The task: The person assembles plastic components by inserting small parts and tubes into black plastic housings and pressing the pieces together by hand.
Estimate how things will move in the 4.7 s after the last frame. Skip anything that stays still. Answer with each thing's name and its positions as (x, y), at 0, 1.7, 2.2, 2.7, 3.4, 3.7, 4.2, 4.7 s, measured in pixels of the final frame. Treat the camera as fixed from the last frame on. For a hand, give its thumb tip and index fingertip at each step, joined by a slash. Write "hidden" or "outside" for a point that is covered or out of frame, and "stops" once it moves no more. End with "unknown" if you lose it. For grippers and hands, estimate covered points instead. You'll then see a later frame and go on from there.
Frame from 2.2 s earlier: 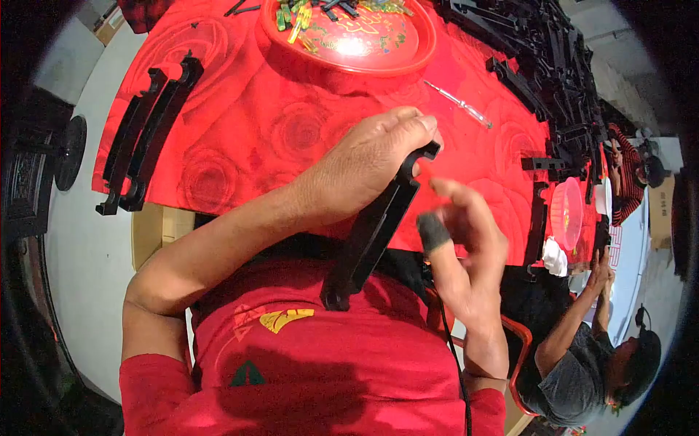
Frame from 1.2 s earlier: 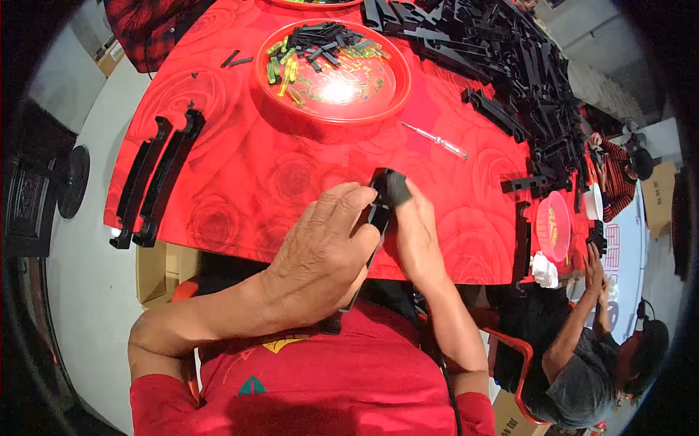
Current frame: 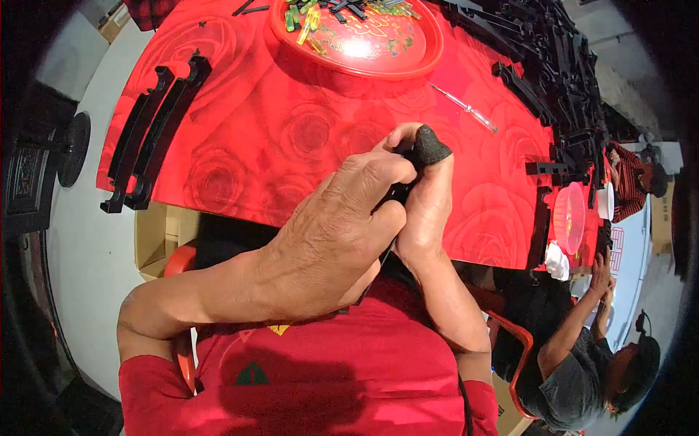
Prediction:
long black plastic housing: (384, 223) (404, 214) (410, 208) (393, 234) (394, 241) (390, 236) (381, 193) (375, 199)
left hand: (371, 242)/(386, 224) (381, 224)/(383, 215) (399, 219)/(385, 210) (381, 245)/(386, 233) (380, 248)/(375, 241) (374, 242)/(367, 235) (346, 184)/(344, 165) (352, 188)/(347, 174)
right hand: (424, 137)/(388, 143) (506, 163)/(462, 140) (516, 186)/(478, 138) (437, 256)/(428, 207) (424, 255)/(413, 238) (419, 250)/(407, 234) (411, 218)/(407, 207) (397, 252)/(388, 205)

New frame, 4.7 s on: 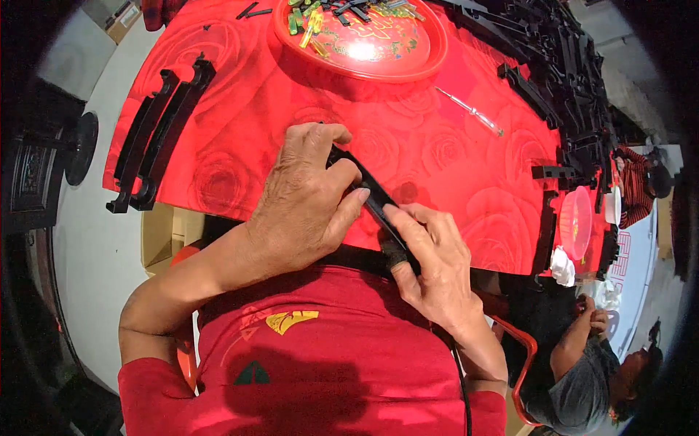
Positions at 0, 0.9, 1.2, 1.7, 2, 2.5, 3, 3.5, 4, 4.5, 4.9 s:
long black plastic housing: (378, 203) (369, 202) (379, 212) (398, 209) (395, 206) (407, 214) (413, 205) (415, 214) (425, 218) (403, 208) (392, 215)
left hand: (355, 192)/(350, 178) (350, 188)/(336, 174) (359, 222)/(362, 204) (382, 220)/(372, 207) (382, 214)/(368, 204) (388, 227)/(378, 214) (394, 220)/(377, 208) (400, 229)/(385, 224) (410, 228)/(395, 223) (394, 223)/(425, 207) (391, 211)/(414, 203)
right hand: (400, 256)/(391, 209) (397, 249)/(384, 218) (425, 241)/(407, 223) (446, 222)/(444, 193) (429, 229)/(425, 206) (442, 232)/(431, 209) (486, 192)/(499, 148) (472, 171)/(460, 165) (480, 157)/(468, 154) (418, 137)/(415, 132) (437, 112)/(411, 115)

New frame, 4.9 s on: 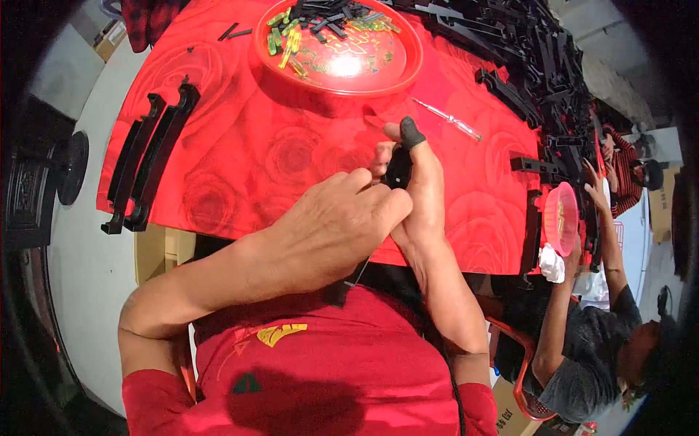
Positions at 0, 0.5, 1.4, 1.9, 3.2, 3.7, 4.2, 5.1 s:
long black plastic housing: (374, 227) (371, 233) (375, 229) (367, 227) (377, 235) (385, 233) (378, 209) (389, 200)
left hand: (372, 223)/(393, 214) (377, 233)/(390, 220) (368, 254)/(386, 236) (374, 238)/(381, 207) (365, 248)/(384, 215) (368, 255)/(402, 210) (371, 216)/(369, 209) (374, 207)/(367, 199)
right hand: (412, 124)/(387, 129) (414, 136)/(386, 145) (416, 132)/(386, 144) (420, 129)/(387, 141) (424, 147)/(393, 158) (435, 143)/(409, 152) (451, 139)/(423, 147) (453, 172)/(450, 161)

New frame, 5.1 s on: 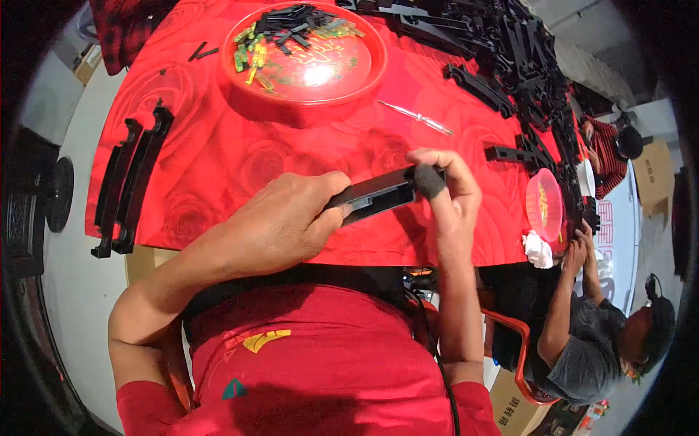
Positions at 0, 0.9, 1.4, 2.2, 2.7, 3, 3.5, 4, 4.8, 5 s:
long black plastic housing: (358, 203) (342, 225) (323, 216) (326, 241) (334, 254) (326, 243) (326, 245) (334, 257) (334, 259) (329, 256)
left hand: (344, 212)/(338, 204) (327, 232)/(319, 205) (333, 169)/(322, 154) (376, 167)/(363, 175) (379, 205)/(366, 202) (374, 178)/(362, 182) (374, 180)/(356, 182) (392, 200)/(373, 190) (387, 202)/(371, 195) (382, 190)/(368, 182)
right hand: (420, 169)/(417, 159) (384, 232)/(380, 220) (342, 283)/(335, 242) (341, 263)/(335, 229) (334, 289)/(333, 260) (335, 293)/(329, 240) (324, 286)/(327, 256) (328, 307)/(325, 268) (327, 311)/(329, 271) (325, 304)/(323, 257)

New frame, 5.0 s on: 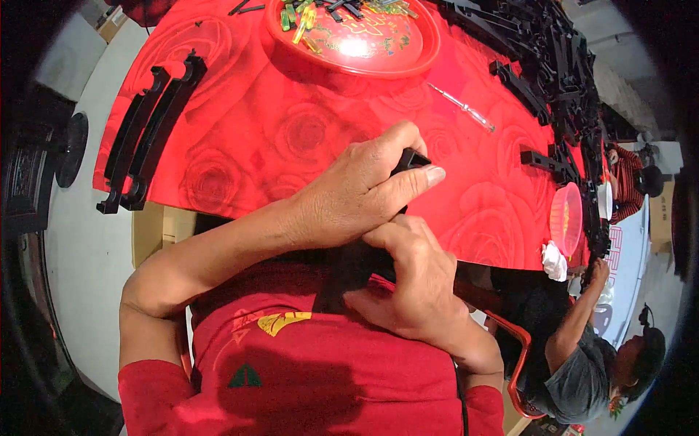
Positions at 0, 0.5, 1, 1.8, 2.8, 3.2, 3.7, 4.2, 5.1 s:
long black plastic housing: (367, 235) (370, 243) (379, 235) (386, 244) (371, 223) (366, 226) (362, 228) (365, 193) (366, 208)
left hand: (433, 174)/(418, 163) (435, 192)/(421, 184) (411, 175)/(409, 206) (421, 191)/(410, 216) (370, 174)/(392, 203) (374, 176)/(396, 212) (373, 164)/(392, 228) (378, 206)/(381, 168) (358, 236)/(365, 203)
right hand: (351, 285)/(364, 235) (354, 304)/(368, 264) (357, 271)/(387, 229) (357, 280)/(390, 245) (350, 259)/(381, 199) (363, 256)/(394, 207) (426, 180)/(466, 138) (413, 128)/(408, 107) (395, 114)/(368, 109)

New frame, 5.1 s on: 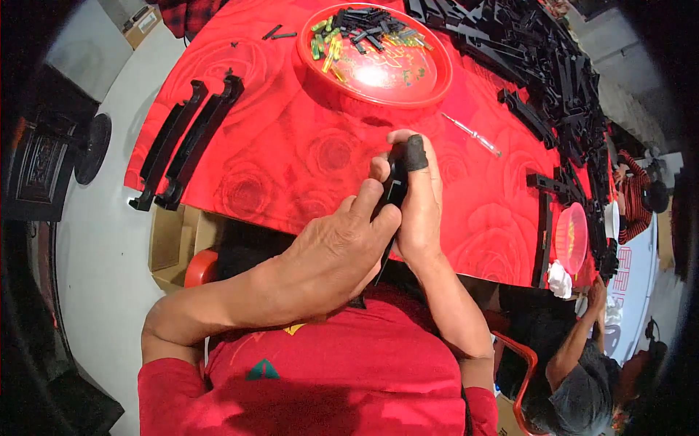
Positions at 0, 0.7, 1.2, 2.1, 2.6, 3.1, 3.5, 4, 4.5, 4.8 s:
long black plastic housing: (384, 223) (401, 221) (392, 211) (385, 217) (383, 229) (376, 243) (383, 239) (368, 242) (374, 214) (371, 217)
left hand: (377, 249)/(384, 219) (382, 236)/(393, 189) (376, 213)/(368, 222) (349, 213)/(353, 202) (357, 229)/(356, 214) (361, 243)/(351, 227) (360, 239)/(355, 227) (351, 240)/(345, 230) (355, 220)/(342, 199) (353, 210)/(344, 193)
right hand: (412, 141)/(388, 136) (482, 151)/(453, 131) (483, 171)/(466, 152) (447, 244)/(434, 205) (423, 243)/(437, 236) (407, 248)/(430, 247) (421, 251)/(416, 232) (415, 251)/(403, 220) (408, 242)/(405, 225) (389, 255)/(399, 217)

